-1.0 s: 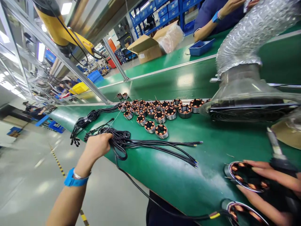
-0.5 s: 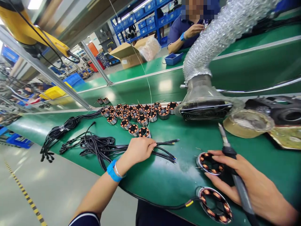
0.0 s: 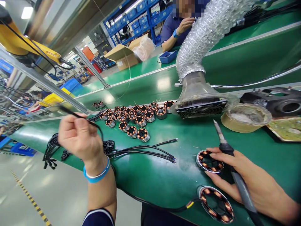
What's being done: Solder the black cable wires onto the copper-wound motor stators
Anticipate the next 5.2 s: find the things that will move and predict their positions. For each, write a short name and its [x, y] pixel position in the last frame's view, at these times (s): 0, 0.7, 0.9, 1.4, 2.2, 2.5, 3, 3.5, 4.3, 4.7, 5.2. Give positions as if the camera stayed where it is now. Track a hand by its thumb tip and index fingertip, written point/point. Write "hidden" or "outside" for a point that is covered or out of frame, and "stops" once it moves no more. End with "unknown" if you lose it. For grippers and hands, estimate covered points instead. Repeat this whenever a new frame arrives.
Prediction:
soldering iron: [233, 168] [242, 177] [239, 175] [230, 170] [231, 162] [231, 166] [231, 164] outside outside [279, 206] [286, 199]
copper-wound motor stator: [210, 162] [207, 164] [206, 164] [209, 163] [206, 158] [206, 156] [208, 155] [216, 155] stops
black cable: [96, 127] [140, 153] [140, 153] [141, 152] [140, 149] [142, 149] [143, 149] [144, 150] [146, 151] stops
left hand: [83, 118]/[88, 121] [194, 159]/[200, 163] [194, 154]/[194, 165] [192, 151]/[190, 159] [196, 150]/[191, 156] [199, 146]/[189, 153] [194, 144]/[189, 150] stops
right hand: [212, 170]/[210, 155] [216, 164]/[212, 159] [211, 164]/[210, 158] [202, 158]/[205, 150] [206, 149]/[203, 146] [206, 151]/[201, 147] [210, 148]/[204, 144] [260, 161]/[251, 153] [245, 163]/[235, 153] [238, 179]/[224, 167] [247, 179]/[231, 162]

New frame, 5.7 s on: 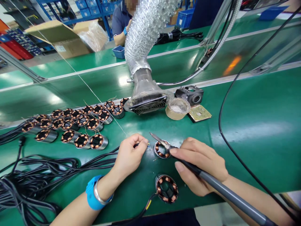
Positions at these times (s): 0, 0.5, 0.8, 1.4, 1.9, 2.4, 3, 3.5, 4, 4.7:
soldering iron: [202, 175] [171, 158] [175, 157] [173, 154] [178, 155] [222, 161] [172, 158] [214, 165] [216, 160] [212, 176]
left hand: [147, 139]/[145, 148] [150, 145]/[147, 154] [148, 142]/[145, 152] [147, 142]/[143, 151] [147, 142]/[147, 151] [149, 139]/[148, 149] [146, 143]/[144, 153] [148, 143]/[148, 153] stops
right hand: [181, 161]/[172, 154] [158, 146]/[149, 147] [161, 146]/[154, 146] [158, 148]/[153, 141] [165, 146]/[157, 143] [195, 153]/[188, 144] [159, 147]/[151, 144] [185, 153]/[179, 139] [190, 153]/[184, 147] [186, 166]/[178, 160]

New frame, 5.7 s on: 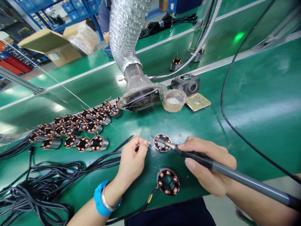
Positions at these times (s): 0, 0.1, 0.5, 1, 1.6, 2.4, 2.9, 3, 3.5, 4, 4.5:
soldering iron: [216, 167] [216, 167] [209, 166] [214, 165] [214, 165] [169, 156] [171, 161] [170, 162] [169, 157] [170, 154] [195, 164]
black cable: [103, 166] [103, 166] [103, 166] [103, 166] [103, 166] [99, 167] [97, 169] [97, 169] [97, 173] [99, 172] [101, 172]
right hand: [190, 158]/[181, 151] [189, 159]/[180, 152] [184, 157]/[175, 153] [189, 158]/[180, 152] [189, 158]/[179, 151] [156, 147]/[147, 147] [158, 153]/[149, 151] [158, 151]/[149, 151] [158, 153]/[151, 149] [159, 144]/[152, 143] [172, 150]/[163, 140]

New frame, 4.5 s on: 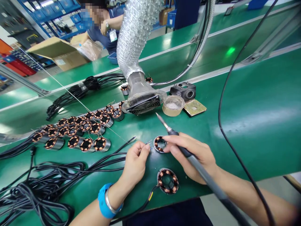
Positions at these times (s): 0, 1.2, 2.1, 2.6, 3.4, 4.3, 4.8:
soldering iron: [192, 160] [205, 168] [208, 185] [215, 179] [197, 146] [169, 146] [172, 149]
left hand: [149, 144]/[147, 154] [150, 146]/[147, 156] [150, 147]/[146, 157] [149, 146]/[146, 155] [149, 146]/[147, 155] [150, 147]/[152, 150] [151, 151]/[148, 155]
right hand: [171, 149]/[163, 139] [183, 163]/[174, 157] [185, 174]/[173, 167] [191, 168]/[180, 161] [179, 135]/[173, 131] [157, 145]/[150, 142] [162, 147]/[154, 144]

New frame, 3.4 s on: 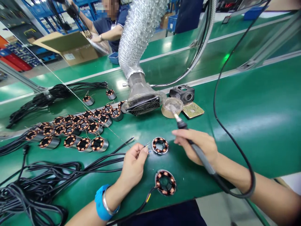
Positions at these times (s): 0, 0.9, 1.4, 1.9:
soldering iron: [195, 148] [168, 147] [170, 151] [171, 151]
left hand: [147, 147]/[145, 156] [149, 148]/[150, 151] [149, 152]/[146, 156] [146, 146]/[145, 152]
right hand: [178, 137]/[172, 133] [156, 146]/[149, 143] [160, 148]/[153, 144] [159, 149]/[153, 144]

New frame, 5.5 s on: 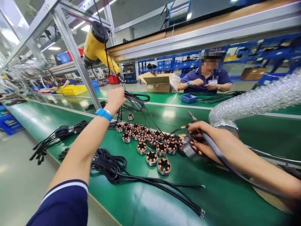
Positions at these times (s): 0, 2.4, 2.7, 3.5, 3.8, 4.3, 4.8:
soldering iron: [209, 141] [274, 217] outside outside outside outside outside
copper-wound motor stator: [187, 146] [200, 128] stops
copper-wound motor stator: [190, 149] [181, 126] stops
black cable: [134, 100] [156, 115] stops
black cable with yellow marking: [134, 103] [154, 116] stops
copper-wound motor stator: [127, 137] [142, 154] outside outside outside outside outside
copper-wound motor stator: [119, 127] [137, 149] [230, 211] [252, 208] stops
left hand: [121, 96]/[121, 94] [137, 151]/[132, 150] [225, 222]/[211, 209] outside outside [216, 212]/[218, 219] [230, 225]/outside
right hand: [195, 141]/[189, 133] outside/[256, 225] outside outside outside outside outside

